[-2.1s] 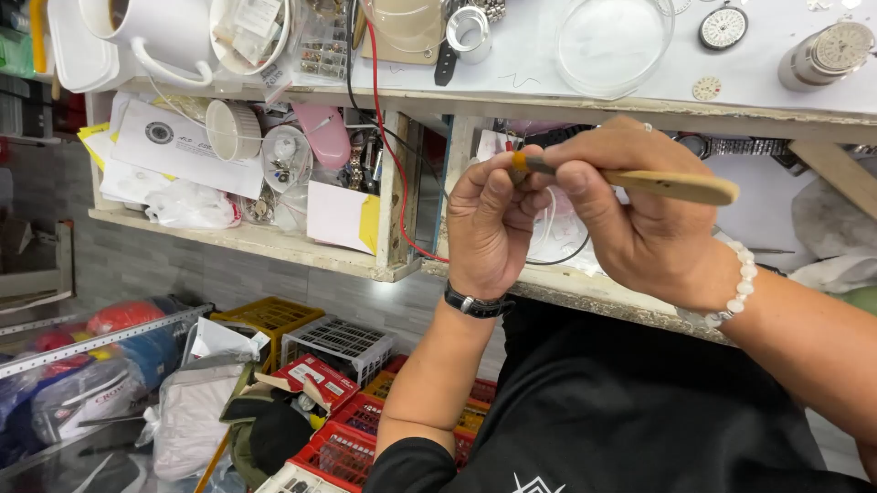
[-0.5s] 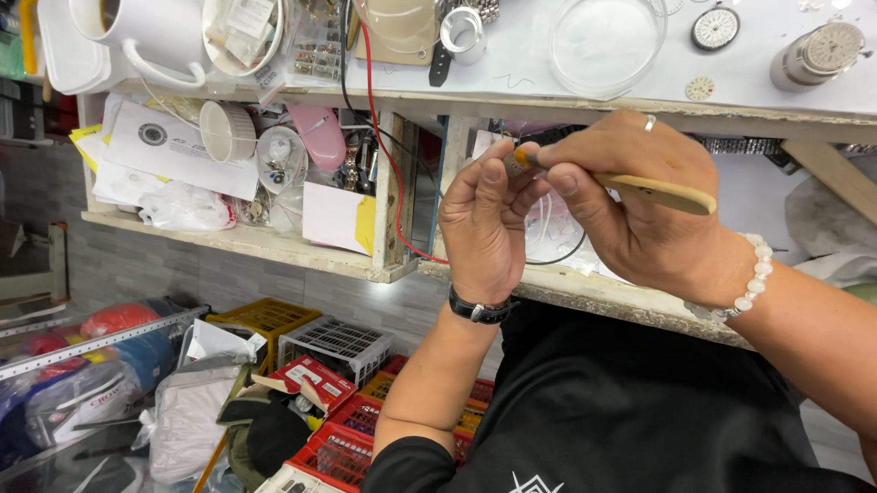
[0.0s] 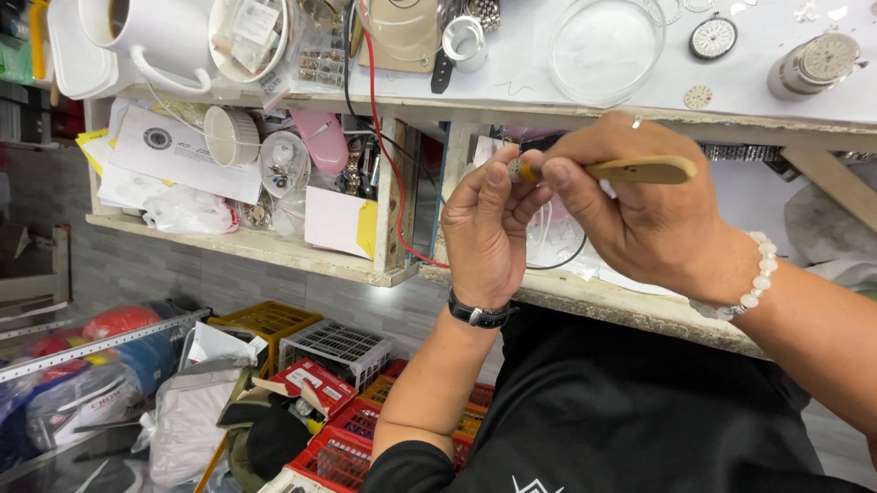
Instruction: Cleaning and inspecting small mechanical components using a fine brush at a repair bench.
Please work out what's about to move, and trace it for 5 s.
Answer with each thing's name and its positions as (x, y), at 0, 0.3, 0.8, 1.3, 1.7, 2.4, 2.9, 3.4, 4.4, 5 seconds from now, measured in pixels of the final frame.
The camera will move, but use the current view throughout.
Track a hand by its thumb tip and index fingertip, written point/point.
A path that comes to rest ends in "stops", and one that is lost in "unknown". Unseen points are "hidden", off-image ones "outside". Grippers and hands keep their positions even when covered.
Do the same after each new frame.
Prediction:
wooden-handled brush with orange bristles: (606, 170) (610, 159) (615, 158) (613, 151) (584, 169) (606, 188) (722, 281) (751, 313) (737, 317) (732, 312)
small round metal watch disc: (514, 171) (520, 163) (515, 164) (508, 169) (505, 167) (500, 171) (719, 168) (845, 157) outside outside
left hand: (499, 172)/(513, 151) (499, 169)/(514, 147) (497, 171)/(514, 148) (494, 171)/(511, 150) (485, 170)/(505, 152) (498, 170)/(515, 154) (777, 193)/(772, 161) outside (772, 123)/(797, 57) (739, 100)/(792, 73)
right hand: (558, 168)/(552, 162) (561, 160)/(551, 145) (567, 154)/(552, 142) (566, 155)/(551, 144) (541, 179)/(532, 171) (572, 186)/(575, 187) (703, 279)/(702, 291) (741, 315)/(737, 318) (708, 315)/(706, 312) (700, 307)/(696, 304)

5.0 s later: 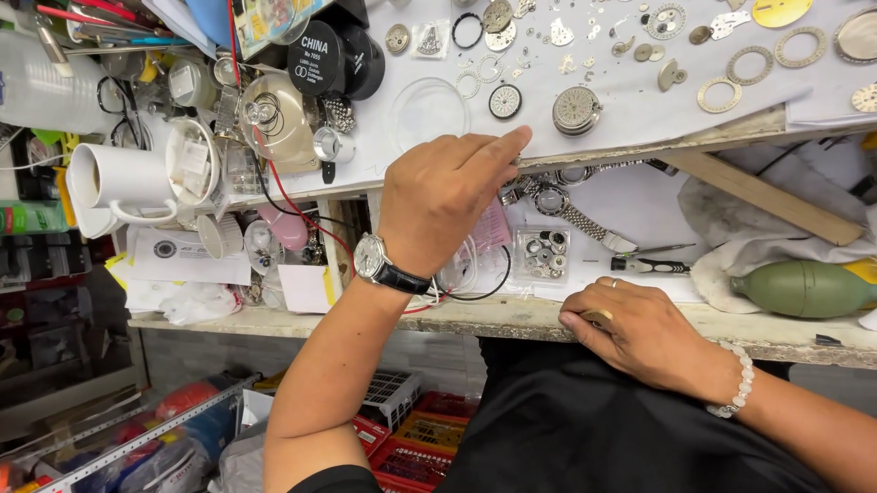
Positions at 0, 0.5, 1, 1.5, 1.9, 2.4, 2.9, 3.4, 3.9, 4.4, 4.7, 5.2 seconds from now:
wooden-handled brush with orange bristles: (596, 318) (598, 315) (605, 288) (452, 96) (439, 133) (378, 246) (385, 244) (386, 245) (391, 232) (389, 236) (385, 236) (440, 113)
small round metal watch disc: (511, 150) (516, 153) (447, 190) (390, 221) (392, 220) (407, 227) (407, 226) (409, 228) (410, 226) (408, 225) (406, 225) (401, 216)
left hand: (513, 153)/(522, 133) (510, 167)/(532, 114) (437, 224)/(425, 202) (377, 241)/(373, 215) (375, 238)/(375, 210) (390, 241)/(393, 217) (385, 238)/(395, 216) (387, 240)/(400, 219) (386, 239)/(400, 223) (383, 237)/(404, 224) (383, 236)/(393, 214) (384, 233)/(382, 214)
right hand: (566, 319)/(569, 315) (568, 316)/(571, 312) (565, 286)/(559, 270) (426, 107)/(454, 128) (409, 130)/(417, 123) (346, 259)/(352, 242) (355, 257)/(362, 246) (355, 259)/(362, 249) (355, 240)/(363, 229) (353, 242)/(359, 231) (349, 249)/(360, 240) (422, 124)/(444, 139)

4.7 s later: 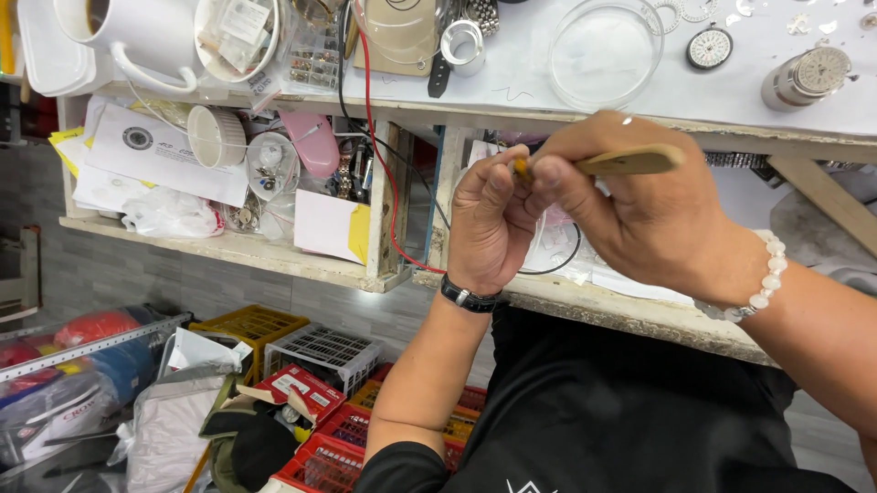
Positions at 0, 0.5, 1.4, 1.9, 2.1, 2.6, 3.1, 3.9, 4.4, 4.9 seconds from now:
wooden-handled brush with orange bristles: (596, 164) (644, 38) (605, 159) (588, 168) (593, 161) (586, 170) (611, 147) (598, 160) (613, 163) (600, 162)
left hand: (500, 176)/(517, 153) (497, 173)/(501, 150) (502, 185)/(512, 158) (496, 179)/(512, 156) (495, 181)/(510, 158) (493, 173)/(517, 157) (499, 176)/(506, 148) (497, 179)/(507, 154) (520, 187)/(514, 136) (508, 181)/(510, 153)
right hand: (543, 170)/(540, 165) (614, 47)/(628, 75) (552, 165)/(536, 157) (540, 174)/(532, 168) (544, 165)/(529, 156) (540, 169)/(532, 162) (553, 157)/(548, 148) (545, 169)/(539, 171) (566, 151)/(574, 157) (548, 164)/(543, 162)

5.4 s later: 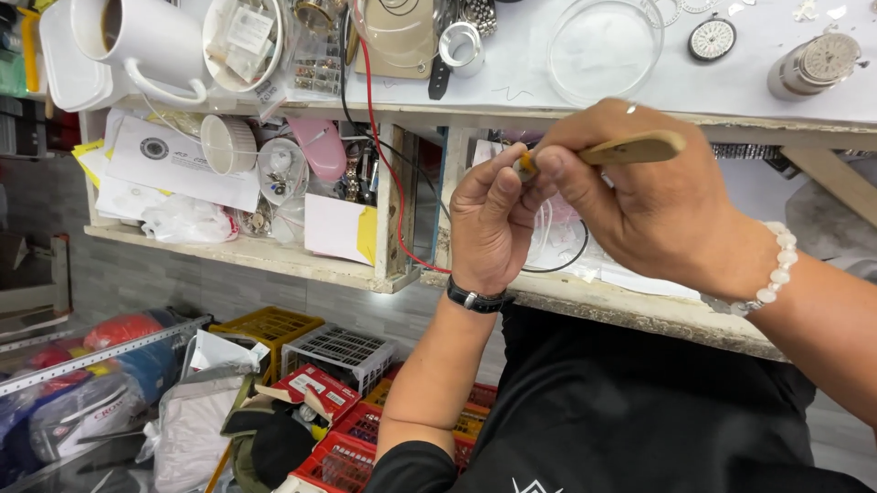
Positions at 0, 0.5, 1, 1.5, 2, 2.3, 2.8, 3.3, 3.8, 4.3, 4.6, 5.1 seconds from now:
wooden-handled brush with orange bristles: (599, 153) (608, 148) (600, 150) (580, 168) (647, 151) (669, 41) (593, 177) (602, 184) (576, 182) (578, 180) (580, 177) (576, 172)
small round metal watch disc: (522, 167) (523, 171) (512, 170) (513, 168) (518, 164) (503, 167) (500, 182) (491, 173) (506, 177) stops
left hand: (511, 178)/(517, 150) (506, 180)/(517, 154) (493, 173)/(517, 163) (498, 170)/(512, 151) (511, 174)/(515, 147) (511, 184)/(486, 140) (518, 195)/(502, 159) (485, 183)/(491, 157) (492, 188)/(509, 160) (490, 183)/(510, 163) (487, 182)/(507, 162) (491, 176)/(511, 156)
right hand: (547, 159)/(539, 154) (557, 153)/(541, 145) (550, 153)/(536, 149) (535, 179)/(538, 167) (593, 159)/(576, 148) (632, 43)/(632, 70) (547, 185)/(537, 166) (555, 187)/(545, 171) (526, 192)/(518, 183) (533, 189)/(524, 187) (534, 187)/(522, 184) (534, 176)/(534, 174)

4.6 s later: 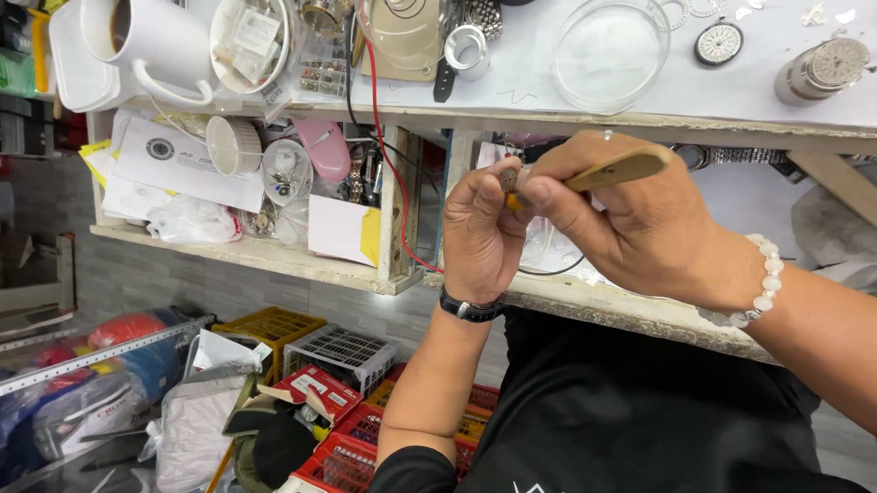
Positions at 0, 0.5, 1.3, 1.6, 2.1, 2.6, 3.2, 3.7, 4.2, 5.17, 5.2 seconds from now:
wooden-handled brush with orange bristles: (585, 181) (581, 174) (596, 163) (629, 150) outside outside hidden outside outside (836, 204) (836, 203)
small round metal watch disc: (508, 178) (512, 176) (510, 169) (515, 172) (527, 184) (803, 165) outside hidden hidden hidden hidden
left hand: (491, 185)/(511, 165) (495, 179)/(515, 158) (506, 183)/(506, 155) (507, 186)/(510, 157) (519, 196)/(520, 165) (754, 265)/(763, 216) (826, 263)/(806, 261) (847, 306)/(853, 303) (603, 235)/(618, 237) (608, 255)/(644, 202) (607, 257)/(644, 202)
right hand: (539, 190)/(526, 187) (539, 179)/(539, 177) (541, 174)/(541, 167) (546, 170)/(537, 167) (641, 221)/(649, 226) (862, 296)/outside outside outside outside (826, 232)/(836, 212) (824, 232)/(836, 212)

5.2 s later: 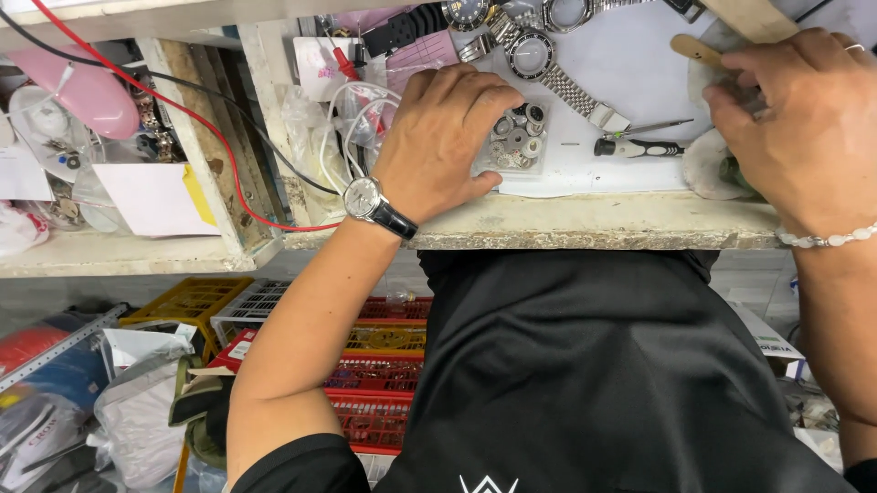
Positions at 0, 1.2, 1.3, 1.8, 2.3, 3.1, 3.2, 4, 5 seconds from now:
wooden-handled brush with orange bristles: (726, 63) (711, 57) (712, 56) (718, 59) (750, 73) stops
small white watch ring: hidden hidden hidden hidden hidden (570, 163) (569, 164) (506, 155) (480, 149)
left hand: (489, 173)/(513, 99) (515, 128)/(517, 113) (517, 115)/(522, 112) (538, 99)/(542, 113) (543, 113)/(541, 125) (559, 190)/(538, 116) (557, 196)/(532, 109) (498, 168)/(486, 117) (485, 160)/(488, 113)
right hand: (717, 90)/(729, 63) (708, 86)/(714, 74) (709, 85)/(717, 75) (710, 87)/(721, 81) (685, 101)/(697, 100) (587, 167)/(594, 122) (589, 171)/(594, 124) (581, 128)/(582, 117) (553, 119)/(551, 116)

